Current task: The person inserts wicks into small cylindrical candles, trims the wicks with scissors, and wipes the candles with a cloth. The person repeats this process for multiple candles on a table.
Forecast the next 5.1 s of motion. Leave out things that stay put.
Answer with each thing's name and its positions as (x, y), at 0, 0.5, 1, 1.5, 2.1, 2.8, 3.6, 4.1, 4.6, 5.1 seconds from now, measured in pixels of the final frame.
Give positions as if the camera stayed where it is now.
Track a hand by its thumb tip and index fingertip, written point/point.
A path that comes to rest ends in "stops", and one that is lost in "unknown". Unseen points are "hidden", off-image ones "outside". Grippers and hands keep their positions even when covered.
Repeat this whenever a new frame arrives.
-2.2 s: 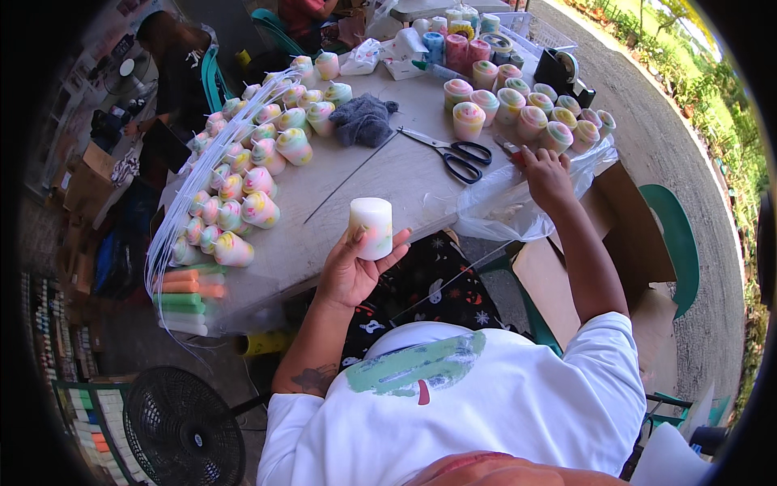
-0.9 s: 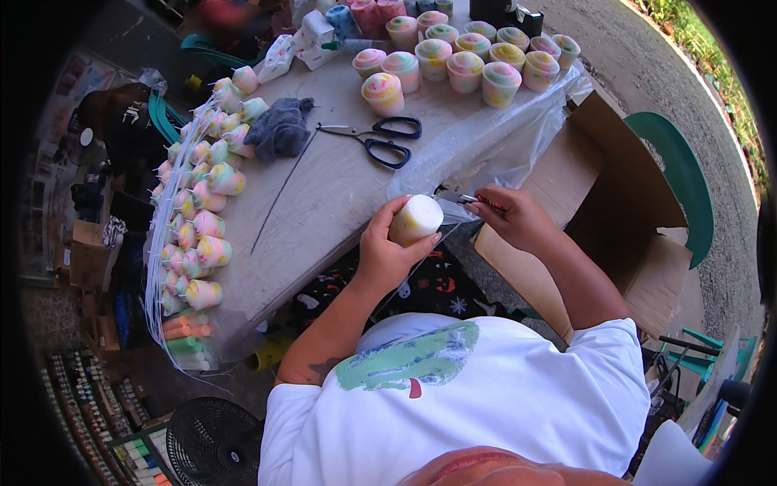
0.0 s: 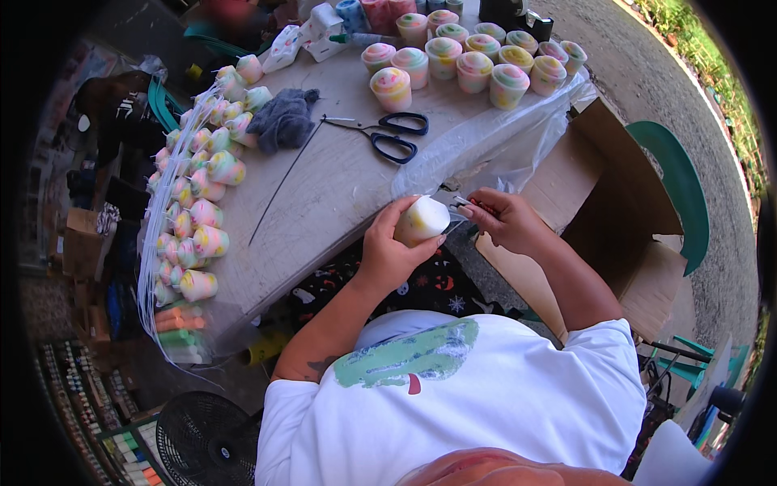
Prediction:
pastel swirl candle: (421, 221) (422, 222) (422, 226) (421, 226) (418, 228) (407, 231) (266, 237) (260, 235) (259, 241) (267, 247)
red utility knife: (476, 208) (469, 215) (477, 198) (474, 203) (477, 194) (477, 165) (324, 139) stops
long white wick: (447, 233) (447, 233) (447, 233) (447, 233) (447, 233) (447, 233) (448, 237) (437, 240) (323, 267) (291, 268)
left hand: (439, 239)/(416, 200) (438, 240)/(418, 201) (431, 244)/(419, 204) (428, 242)/(416, 204) (418, 245)/(413, 204) (410, 247)/(402, 208) (298, 244)/(226, 206) (274, 236)/(245, 222) (226, 250)/(250, 227) (231, 257)/(253, 232)
right hand: (464, 210)/(469, 209) (462, 220)/(467, 216) (468, 210)/(474, 204) (458, 207)/(468, 211) (468, 208)/(477, 201) (471, 170)/(473, 163) (397, 291)/(391, 282) (392, 293)/(386, 283) (348, 265)/(342, 255) (310, 267)/(304, 261)

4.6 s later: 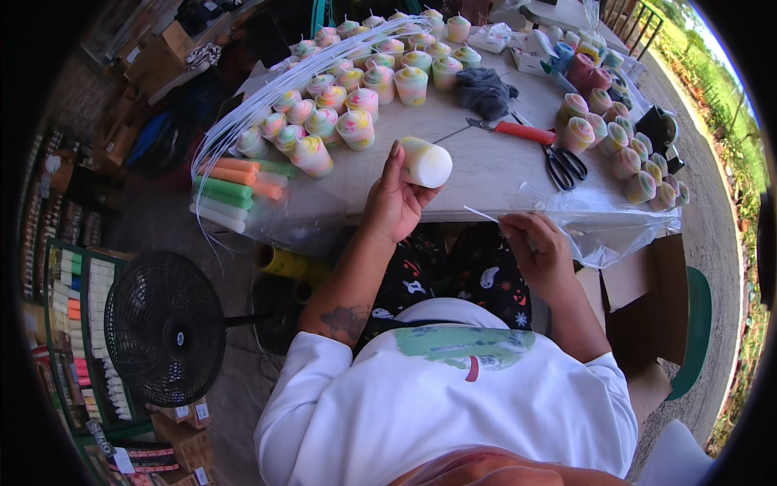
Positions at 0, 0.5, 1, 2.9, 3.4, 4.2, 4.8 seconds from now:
pastel swirl candle: (422, 162) (433, 172) (443, 176) (470, 196) (477, 196) (514, 201) (552, 211)
red utility knife: (516, 130) (516, 130) (516, 130) (516, 130) (516, 130) (592, 223) (594, 250)
long white wick: (495, 220) (484, 201) (478, 201) (498, 250) (503, 250) (530, 247) (549, 199)
left hand: (390, 145)/(416, 145) (398, 154)/(423, 151) (420, 164)/(436, 158) (495, 223)/(473, 167) (498, 217)/(475, 169) (531, 225)/(506, 187) (565, 234)/(546, 194)
right hand: (504, 232)/(506, 222) (489, 213)/(494, 205) (486, 209)/(489, 199) (542, 179)/(548, 158) (551, 166)/(561, 158) (592, 224)/(584, 207) (585, 259)/(589, 239)

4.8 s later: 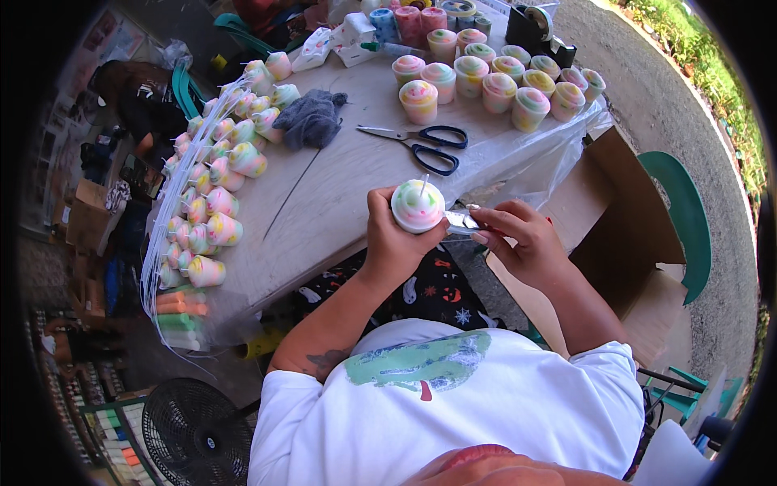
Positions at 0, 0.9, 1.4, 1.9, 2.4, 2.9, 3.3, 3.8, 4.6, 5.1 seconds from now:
pastel swirl candle: (418, 207) (438, 205) (446, 209) (453, 213) (421, 211) (367, 233) (296, 243) (297, 246) (284, 235) (301, 236)
red utility knife: (486, 224) (487, 201) (483, 193) (483, 184) (472, 195) (369, 159) (347, 158) (315, 158) stops
long white wick: (424, 186) (447, 189) (453, 195) (477, 241) (457, 247) (405, 276) (354, 282) (347, 288) (345, 277) (354, 273)
left hand: (447, 220)/(401, 193) (464, 224)/(426, 189) (469, 235)/(439, 192) (467, 244)/(460, 192) (441, 244)/(419, 197) (382, 250)/(369, 212) (286, 244)/(291, 223) (299, 251)/(295, 224) (294, 244)/(265, 210) (299, 242)/(277, 208)
right hand: (481, 237)/(473, 215) (489, 210)/(479, 191) (486, 203)/(477, 186) (486, 190)/(474, 175) (481, 200)/(468, 186) (382, 162)/(360, 141) (308, 453)/(194, 314) outside/(194, 311) (412, 301)/(391, 300) (367, 280)/(361, 229)

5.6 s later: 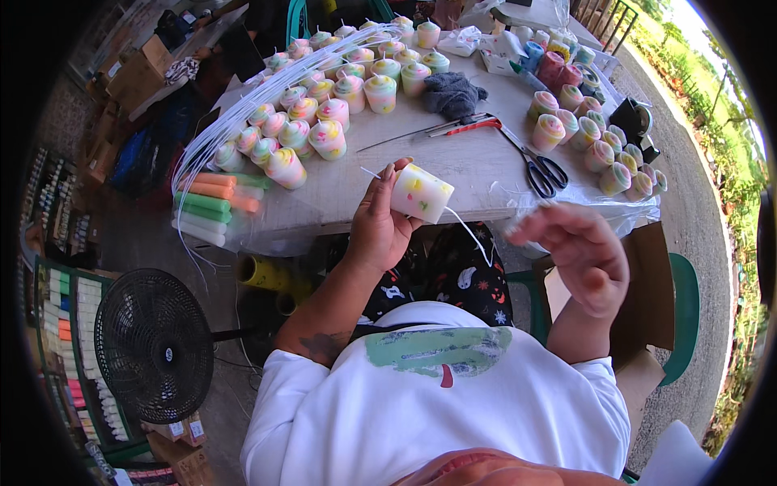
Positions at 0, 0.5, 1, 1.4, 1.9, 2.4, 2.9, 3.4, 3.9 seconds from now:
pastel swirl candle: (420, 193) (420, 198) (420, 204) (427, 204) (426, 202) (421, 198) (435, 204) (448, 226) (431, 248)
long white wick: (471, 232) (468, 246) (466, 250) (467, 246) (468, 245) (469, 243) (378, 182) (337, 251) (366, 269)
left hand: (385, 171)/(404, 163) (387, 171)/(410, 166) (385, 176)/(410, 170) (390, 175)/(419, 170) (390, 172)/(418, 166) (383, 171)/(410, 165) (347, 164)/(373, 149) (243, 271)/(259, 261) (351, 299)/(328, 249)
right hand: (601, 298)/(553, 209) (675, 411)/(688, 389) (640, 476)/(655, 470) (626, 477)/(634, 483) outside unknown

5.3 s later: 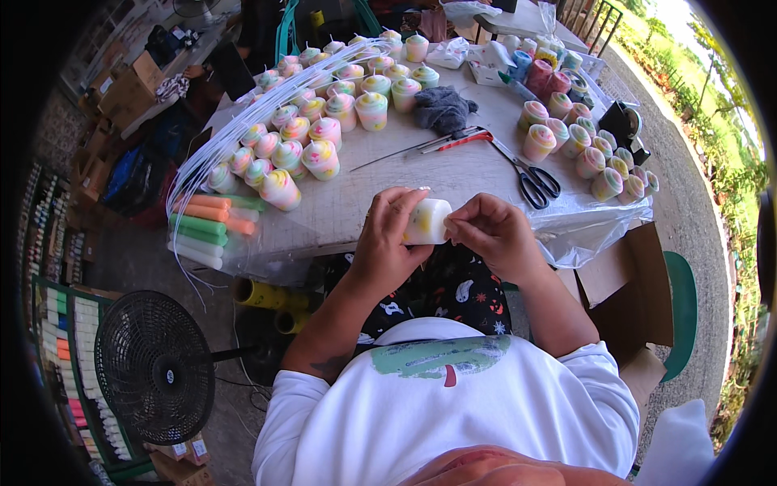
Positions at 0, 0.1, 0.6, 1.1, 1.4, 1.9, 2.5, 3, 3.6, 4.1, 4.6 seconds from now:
long white wick: (448, 226) (445, 226) (445, 216) stops
left hand: (426, 240)/(427, 191) (427, 239)/(423, 191) (435, 239)/(422, 190) (438, 240)/(422, 190) (432, 238)/(418, 187) (431, 238)/(416, 189) (436, 240)/(421, 192) (434, 240)/(422, 190) (441, 258)/(429, 206) (441, 255)/(431, 205) (438, 243)/(423, 193)

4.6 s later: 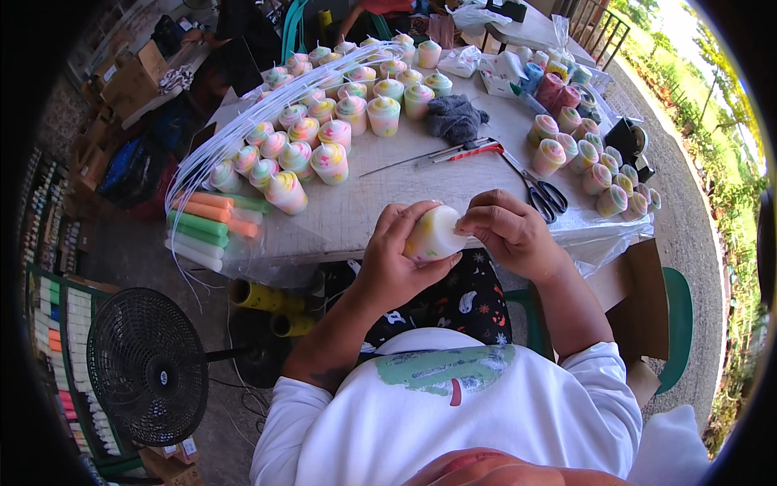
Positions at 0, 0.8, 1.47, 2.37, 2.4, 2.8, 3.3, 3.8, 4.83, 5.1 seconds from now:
pastel swirl candle: (435, 233) (438, 236) (436, 233) (441, 248) (442, 247) (439, 237) (434, 230) (435, 231) (413, 222) (433, 226)
long white wick: (456, 227) (459, 230) (456, 224) (457, 241) (457, 241) (451, 228) (440, 222) (441, 223) (416, 218) (437, 221)
black-handled scissors: (535, 190) (535, 190) (535, 190) (535, 190) (535, 190) (535, 190) (535, 190) (535, 190) (535, 190) (549, 215)
left hand: (450, 256)/(438, 205) (455, 261)/(441, 210) (456, 255)/(437, 206) (457, 270)/(447, 224) (457, 270)/(447, 224) (457, 258)/(440, 213) (458, 252)/(429, 208) (461, 254)/(429, 202) (435, 243)/(416, 210) (454, 248)/(436, 214)
right hand: (469, 231)/(463, 227) (463, 237)/(463, 229) (467, 233)/(464, 220) (467, 247)/(464, 246) (466, 247)/(463, 245) (463, 239)/(461, 217) (436, 259)/(448, 215) (438, 256)/(442, 226) (550, 213)/(551, 206) (554, 243)/(559, 207)

